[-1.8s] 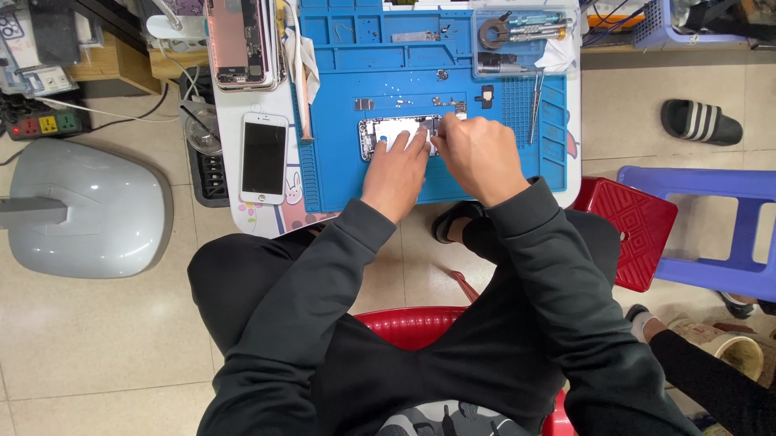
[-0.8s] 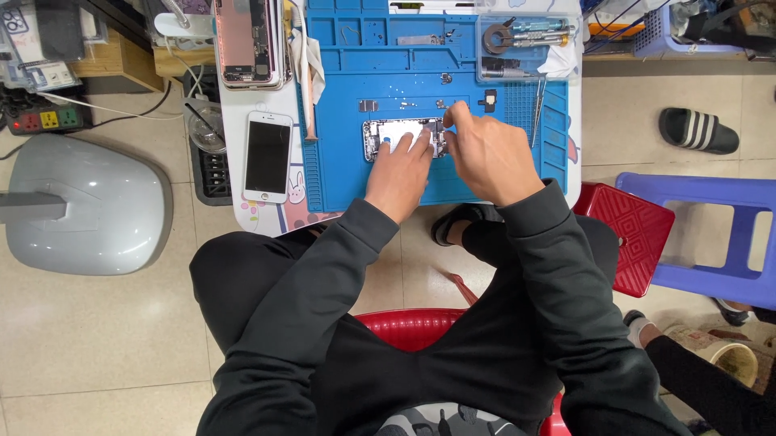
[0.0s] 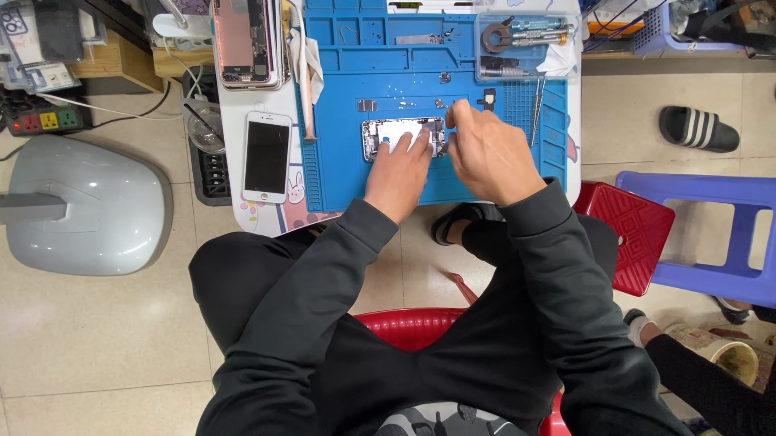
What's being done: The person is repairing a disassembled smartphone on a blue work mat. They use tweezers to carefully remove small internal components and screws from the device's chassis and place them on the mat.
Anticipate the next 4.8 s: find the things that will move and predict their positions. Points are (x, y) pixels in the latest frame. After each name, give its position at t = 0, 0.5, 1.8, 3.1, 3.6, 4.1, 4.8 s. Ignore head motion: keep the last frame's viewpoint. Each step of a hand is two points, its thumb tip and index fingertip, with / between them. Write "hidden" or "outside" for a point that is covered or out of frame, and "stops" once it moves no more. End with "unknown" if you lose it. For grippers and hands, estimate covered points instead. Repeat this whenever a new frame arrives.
metal tweezers: (537, 111) (537, 111) (537, 111) (537, 111) (538, 114) (476, 176) (475, 131)
precision screwdriver: (450, 136) (450, 135) (454, 139) (526, 58) (533, 61) stops
right hand: (458, 138)/(453, 126) (459, 143)/(455, 131) (452, 138)/(450, 120) (546, 56)/(542, 53) (539, 96)/(535, 93) (482, 164)/(472, 156) (457, 142)/(459, 138)

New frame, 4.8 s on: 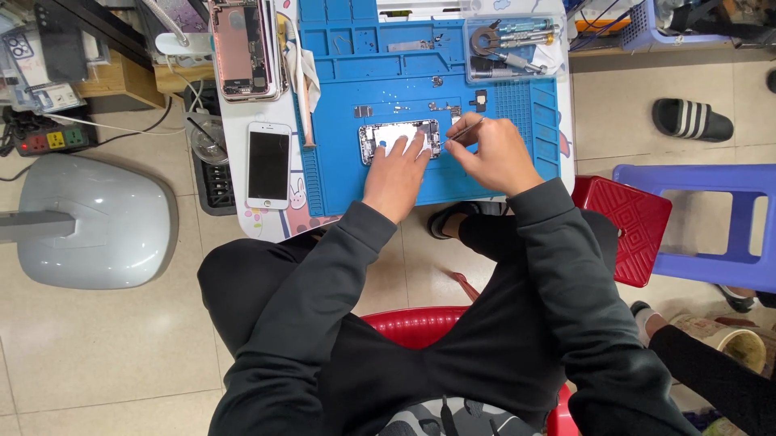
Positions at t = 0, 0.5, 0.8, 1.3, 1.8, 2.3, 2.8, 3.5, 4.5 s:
metal tweezers: (464, 132) (463, 141) (463, 144) (461, 144) (460, 146) (463, 148) (468, 151) (470, 150) (487, 120)
left hand: (420, 179)/(427, 154) (412, 176)/(429, 158) (412, 175)/(429, 159) (411, 176)/(430, 160) (410, 174)/(430, 159) (410, 175)/(429, 159) (410, 177)/(429, 160) (413, 177)/(430, 160) (418, 142)/(422, 131)
right hand: (450, 144)/(452, 140) (449, 151)/(450, 147) (449, 152)/(451, 147) (448, 153)/(449, 150) (449, 153)/(450, 149) (449, 154)/(452, 151) (449, 155)/(449, 151) (451, 154)/(448, 149) (452, 128)/(449, 128)

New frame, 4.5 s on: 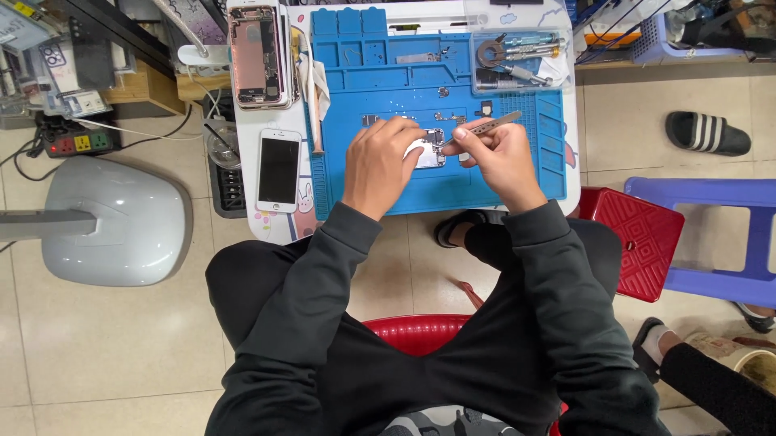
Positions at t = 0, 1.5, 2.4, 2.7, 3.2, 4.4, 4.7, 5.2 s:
metal tweezers: (485, 127) (495, 149) (492, 148) (491, 143) (486, 145) (393, 191) (397, 189) (483, 133)
left hand: (420, 149)/(425, 137) (435, 137)/(442, 134) (434, 134)/(442, 130) (437, 135)/(442, 131) (422, 122)/(422, 107) (398, 115)/(399, 115) (406, 122)/(401, 113) (420, 162)/(422, 153)
right hand: (454, 135)/(450, 135) (456, 140)/(453, 143) (454, 139)/(453, 140) (457, 135)/(457, 134) (455, 138)/(454, 138) (378, 196)/(375, 191) (381, 193)/(378, 185) (462, 138)/(462, 137)

